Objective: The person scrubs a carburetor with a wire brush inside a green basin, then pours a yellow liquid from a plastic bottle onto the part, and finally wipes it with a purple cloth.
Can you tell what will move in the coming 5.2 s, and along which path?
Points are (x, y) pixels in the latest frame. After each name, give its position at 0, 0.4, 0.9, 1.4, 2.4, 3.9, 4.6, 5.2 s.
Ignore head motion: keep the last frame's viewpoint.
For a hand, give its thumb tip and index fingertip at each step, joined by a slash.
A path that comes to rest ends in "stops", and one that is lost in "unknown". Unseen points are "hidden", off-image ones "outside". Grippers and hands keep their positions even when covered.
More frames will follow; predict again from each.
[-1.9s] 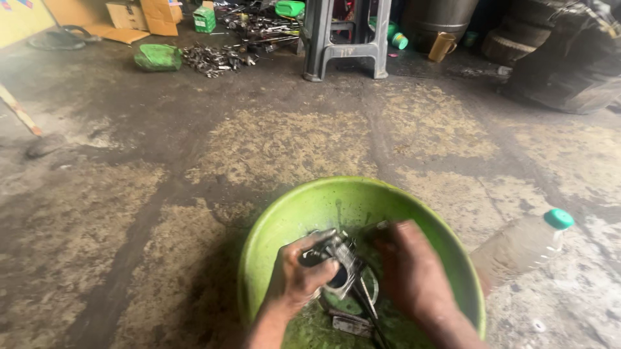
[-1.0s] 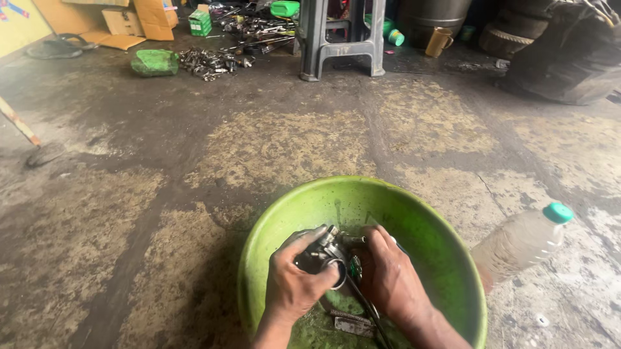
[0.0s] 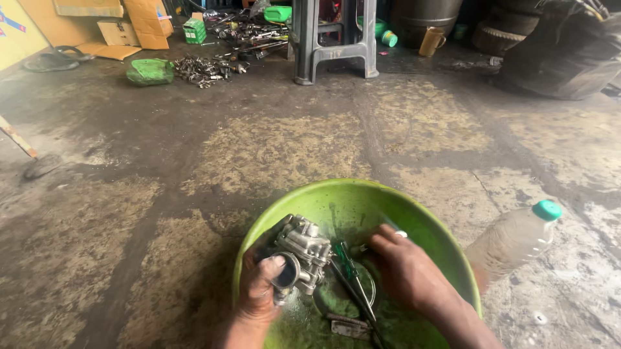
silver metal carburetor: (300, 257) (301, 262) (313, 261) (315, 258) (306, 261) (312, 252) (292, 272) (307, 265)
small wire brush: (364, 249) (362, 229) (357, 237) (345, 244) (353, 243) (340, 274) (339, 270) (338, 269)
left hand: (279, 262)/(294, 225) (279, 266)/(304, 228) (288, 252)/(315, 246) (323, 253)/(330, 242) (265, 243)/(305, 233) (293, 251)/(311, 233) (265, 249)/(278, 235) (292, 239)/(306, 236)
right hand: (364, 261)/(355, 244) (368, 248)/(360, 232) (360, 247)/(352, 229) (354, 257)/(346, 236) (352, 254)/(348, 235) (335, 284)/(336, 281) (372, 263)/(355, 267) (347, 280)/(339, 267)

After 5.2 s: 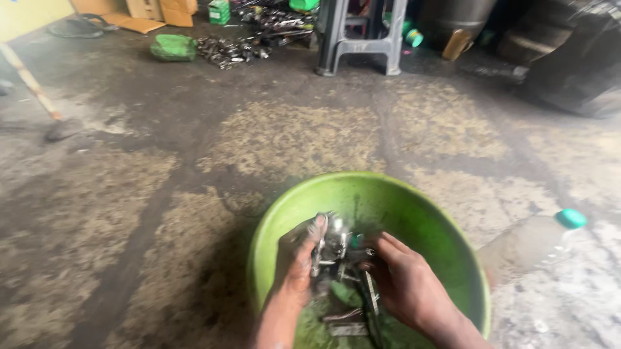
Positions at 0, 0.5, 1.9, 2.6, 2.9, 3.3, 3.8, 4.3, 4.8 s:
silver metal carburetor: (329, 250) (326, 254) (321, 240) (322, 251) (324, 251) (323, 245) (322, 251) (309, 246) (300, 237)
small wire brush: (363, 255) (360, 252) hidden (371, 240) (356, 253) (351, 257) (355, 262) (386, 247) (363, 244)
left hand: (318, 223)/(329, 223) (294, 222)/(325, 223) (295, 215)/(319, 218) (299, 225)/(313, 226) (314, 229)/(318, 228) (314, 226)/(314, 220) (321, 225)/(315, 228) (285, 220)/(289, 221) (273, 217)/(286, 212)
right hand: (371, 266)/(365, 253) (374, 255)/(370, 246) (336, 311)/(326, 281) (376, 249)/(375, 241) (360, 266)/(363, 254) (356, 273)/(357, 252) (355, 266)/(354, 253) (388, 264)/(383, 256) (359, 266)/(355, 255)

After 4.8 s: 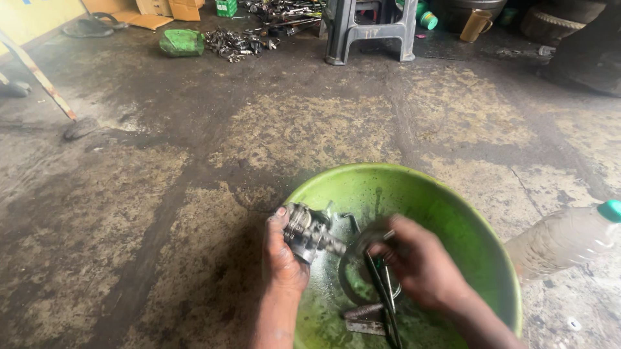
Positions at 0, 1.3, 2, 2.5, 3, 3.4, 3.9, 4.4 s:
silver metal carburetor: (309, 232) (347, 235) (337, 219) (342, 221) (349, 225) (343, 218) (361, 257) (356, 271)
small wire brush: (374, 238) (403, 215) (363, 236) (371, 240) (376, 238) (399, 301) stops
clear plastic bottle with green cap: (560, 240) (560, 240) (560, 240) (560, 240) (560, 240) (560, 240) (611, 272) (586, 190)
left hand: (281, 212)/(293, 206) (341, 226)/(327, 212) (348, 231)/(325, 199) (354, 236)/(334, 204) (345, 231)/(335, 215) (347, 231)/(323, 200) (351, 243)/(339, 242) (359, 263)/(339, 251)
right hand: (370, 261)/(365, 249) (398, 223)/(403, 212) (370, 248)/(376, 235) (365, 241)/(374, 233) (380, 261)/(386, 257) (516, 214)/(531, 194) outside (534, 183)/(554, 172)

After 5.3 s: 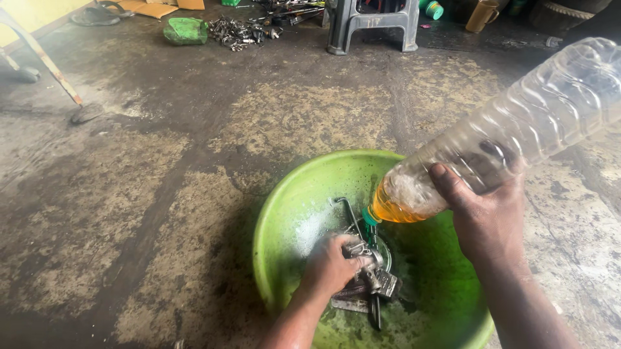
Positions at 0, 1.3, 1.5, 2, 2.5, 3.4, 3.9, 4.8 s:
silver metal carburetor: (359, 258) (358, 261) (357, 262) (354, 245) (365, 266) (371, 265) (370, 264) (359, 244)
clear plastic bottle with green cap: (500, 136) (559, 153) (558, 154) (559, 158) (562, 162) (528, 172) (539, 163) (524, 157)
left hand: (368, 262)/(356, 243) (365, 271)/(345, 238) (367, 271)/(350, 244) (354, 262)/(347, 238) (383, 296)/(357, 237) (358, 253)/(356, 245) (356, 256)/(357, 252) (363, 256)/(348, 223)
right hand: (438, 172)/(485, 142) (524, 159)/(572, 112) (529, 156)/(560, 120) (532, 161)/(570, 120) (544, 158)/(559, 118) (517, 156)/(547, 106) (535, 153)/(554, 114) (518, 150)/(551, 115)

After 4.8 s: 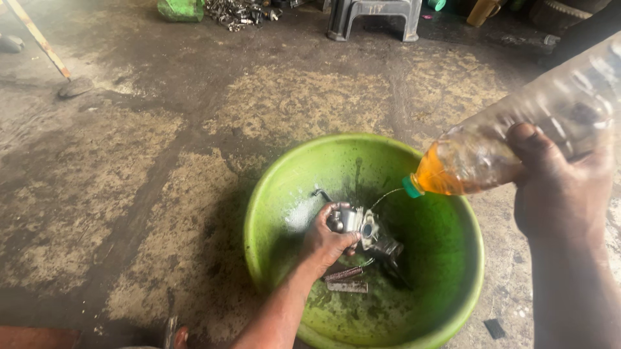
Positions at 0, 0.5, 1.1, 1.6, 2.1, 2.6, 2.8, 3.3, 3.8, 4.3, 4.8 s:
silver metal carburetor: (355, 227) (355, 228) (359, 231) (364, 229) (362, 226) (364, 223) (355, 227) (361, 230) (365, 237) (357, 225) (352, 212)
clear plastic bottle with green cap: (534, 121) (529, 125) (524, 125) (530, 126) (524, 128) (523, 126) (527, 130) (520, 126) (518, 127) (521, 124) (525, 123)
left hand: (359, 238)/(345, 206) (359, 241)/(359, 219) (353, 243)/(353, 227) (371, 245)/(353, 209) (374, 251)/(360, 215) (376, 248)/(349, 197) (348, 218)/(348, 216) (367, 226)/(362, 217) (363, 218)/(359, 222) (370, 231)/(335, 201) (369, 232)/(353, 203)
right hand: (520, 132)/(554, 99) (524, 136)/(559, 100) (511, 131)/(542, 92) (520, 135)/(542, 96) (516, 131)/(531, 96) (512, 136)/(528, 101) (518, 137)/(545, 92) (508, 135)/(544, 91) (504, 138)/(535, 98) (509, 139)/(548, 98) (511, 136)/(540, 93)

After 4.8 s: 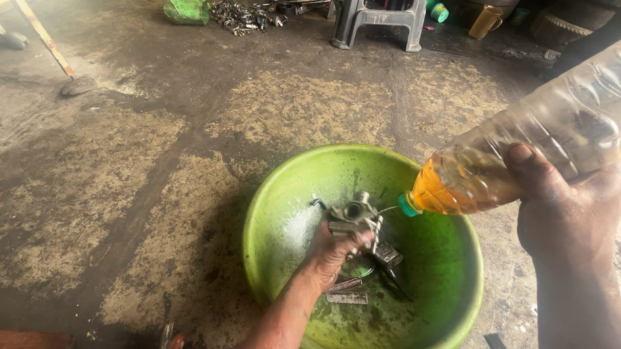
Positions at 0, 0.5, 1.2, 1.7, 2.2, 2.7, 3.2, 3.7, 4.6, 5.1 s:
silver metal carburetor: (353, 219) (350, 218) (361, 224) (372, 230) (368, 225) (360, 220) (371, 223) (365, 217) (370, 214) (362, 214)
clear plastic bottle with green cap: (531, 138) (529, 137) (531, 134) (539, 135) (539, 136) (533, 134) (528, 136) (518, 137) (510, 137) (515, 138)
left hand: (371, 240)/(355, 210) (364, 227)/(324, 204) (352, 227)/(352, 206) (363, 224)/(364, 204) (362, 238)/(361, 205) (365, 219)/(353, 206) (357, 217)/(367, 209) (356, 218)/(355, 204) (357, 215)/(366, 201) (344, 210)/(358, 213)
right hand: (517, 150)/(546, 108) (514, 146)/(542, 108) (519, 153)/(550, 113) (511, 150)/(530, 122) (520, 148)/(535, 115) (518, 152)/(532, 113) (508, 153)/(528, 110) (496, 159)/(520, 115) (487, 159)/(512, 118) (487, 163)/(514, 115)

